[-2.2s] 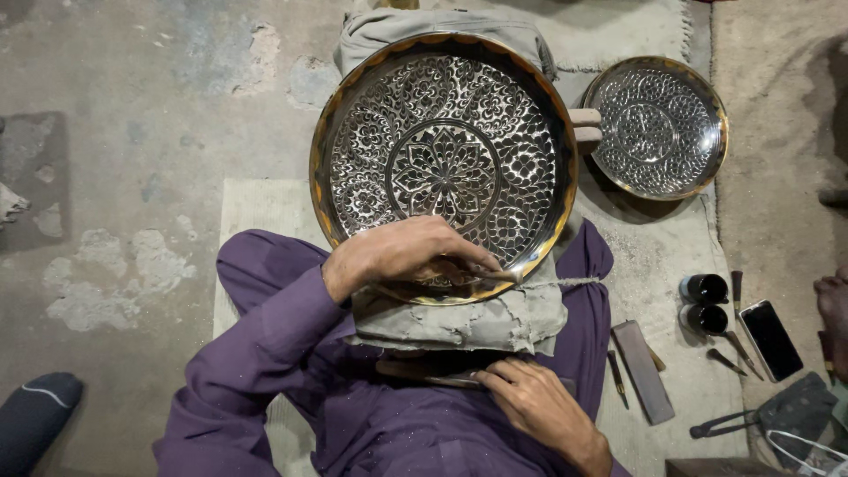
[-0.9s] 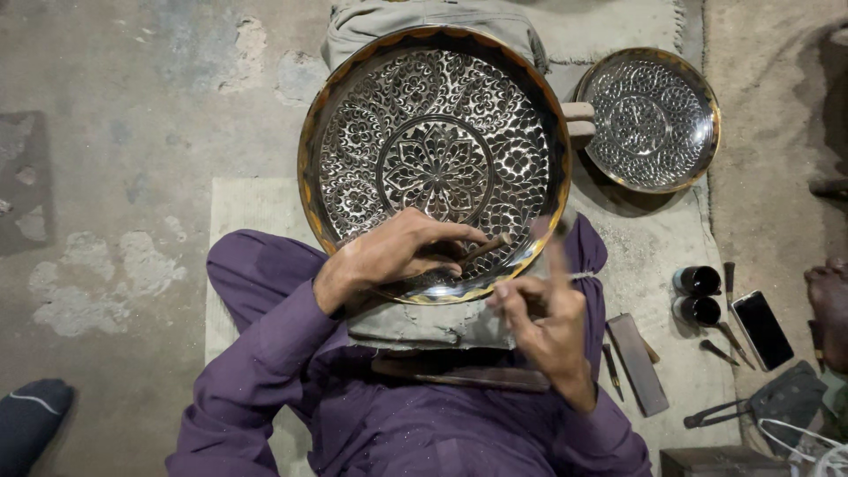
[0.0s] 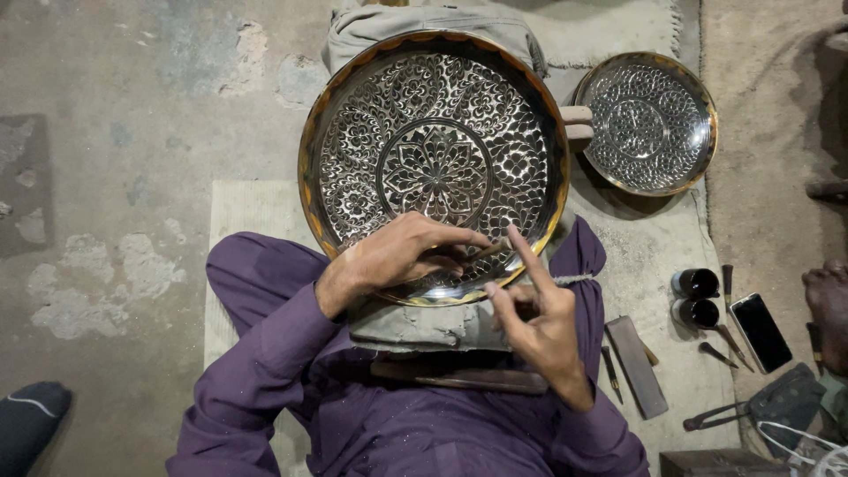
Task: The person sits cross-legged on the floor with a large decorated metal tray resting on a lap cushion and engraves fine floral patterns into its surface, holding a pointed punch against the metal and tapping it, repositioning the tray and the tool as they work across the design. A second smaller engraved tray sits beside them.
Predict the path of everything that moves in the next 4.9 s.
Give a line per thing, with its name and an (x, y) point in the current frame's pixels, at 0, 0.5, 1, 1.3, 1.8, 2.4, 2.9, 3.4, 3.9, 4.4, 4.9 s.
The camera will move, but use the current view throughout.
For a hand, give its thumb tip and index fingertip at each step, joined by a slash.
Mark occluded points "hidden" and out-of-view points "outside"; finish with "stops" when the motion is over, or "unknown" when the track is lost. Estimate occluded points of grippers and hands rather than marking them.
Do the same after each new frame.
pointed engraving punch: (482, 253) (486, 256) (488, 259) (485, 259) (496, 246) (483, 241) (477, 264) stops
left hand: (457, 272)/(492, 239) (456, 272)/(493, 243) (449, 277)/(496, 249) (450, 273)/(497, 246) (436, 273)/(434, 253) (320, 213)/(305, 186) stops
right hand: (496, 283)/(524, 223) (501, 287)/(524, 232) (502, 281)/(516, 231) (504, 278)/(526, 226) (503, 238)/(487, 235) (463, 245)/(452, 238) (450, 277)/(442, 266) stops

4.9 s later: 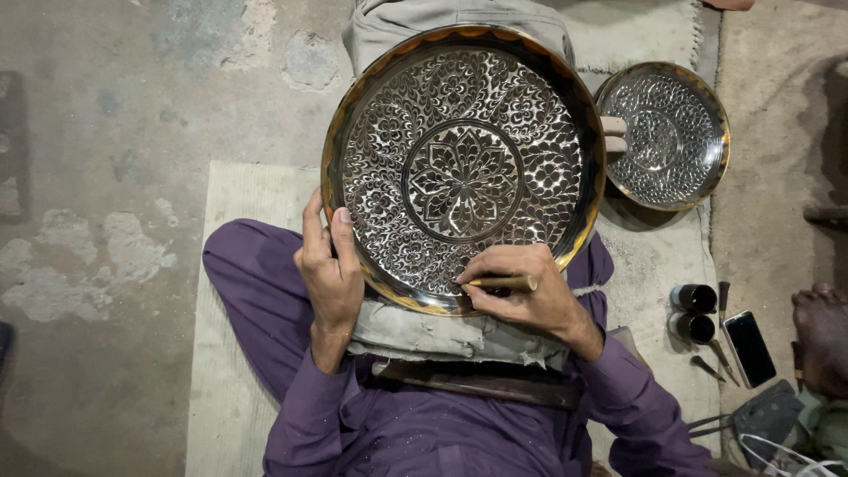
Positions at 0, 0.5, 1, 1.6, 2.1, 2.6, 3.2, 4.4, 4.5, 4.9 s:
pointed engraving punch: (500, 281) (511, 282) (506, 285) (508, 283) (505, 284) (502, 285) (520, 289) stops
right hand: (468, 291)/(464, 279) (479, 293)/(475, 283) (474, 298)/(470, 286) (476, 294)/(472, 284) (474, 293)/(469, 282) (471, 294)/(466, 285) (485, 299)/(483, 282) stops

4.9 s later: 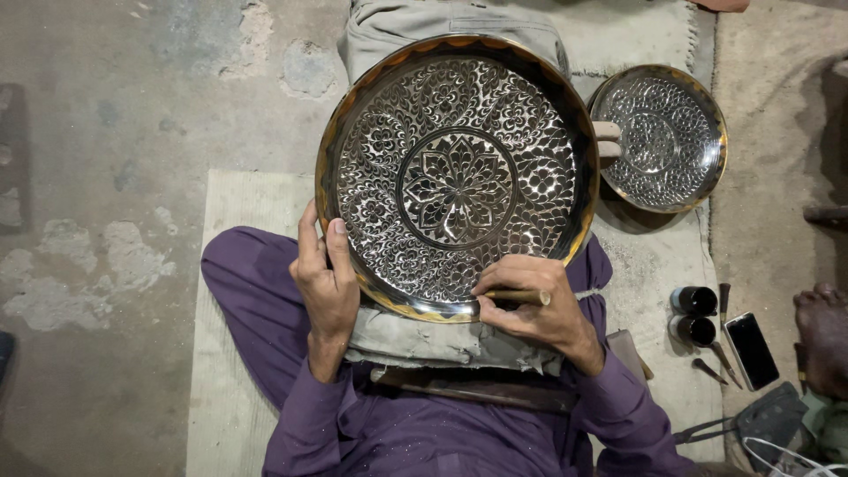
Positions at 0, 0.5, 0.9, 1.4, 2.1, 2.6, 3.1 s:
pointed engraving punch: (513, 295) (512, 296) (510, 295) (560, 231) (514, 225) (506, 226) (504, 224)
left hand: (333, 223)/(322, 196) (333, 223)/(321, 195) (333, 223)/(322, 195) (356, 259)/(344, 258) (360, 259)/(349, 250) (357, 246)/(350, 242) (357, 246)/(349, 242)
right hand: (480, 301)/(479, 289) (478, 300)/(477, 287) (478, 299)/(476, 286) (528, 215)/(522, 207) (480, 225)/(476, 215) (474, 228)/(470, 218) (472, 227)/(469, 215)

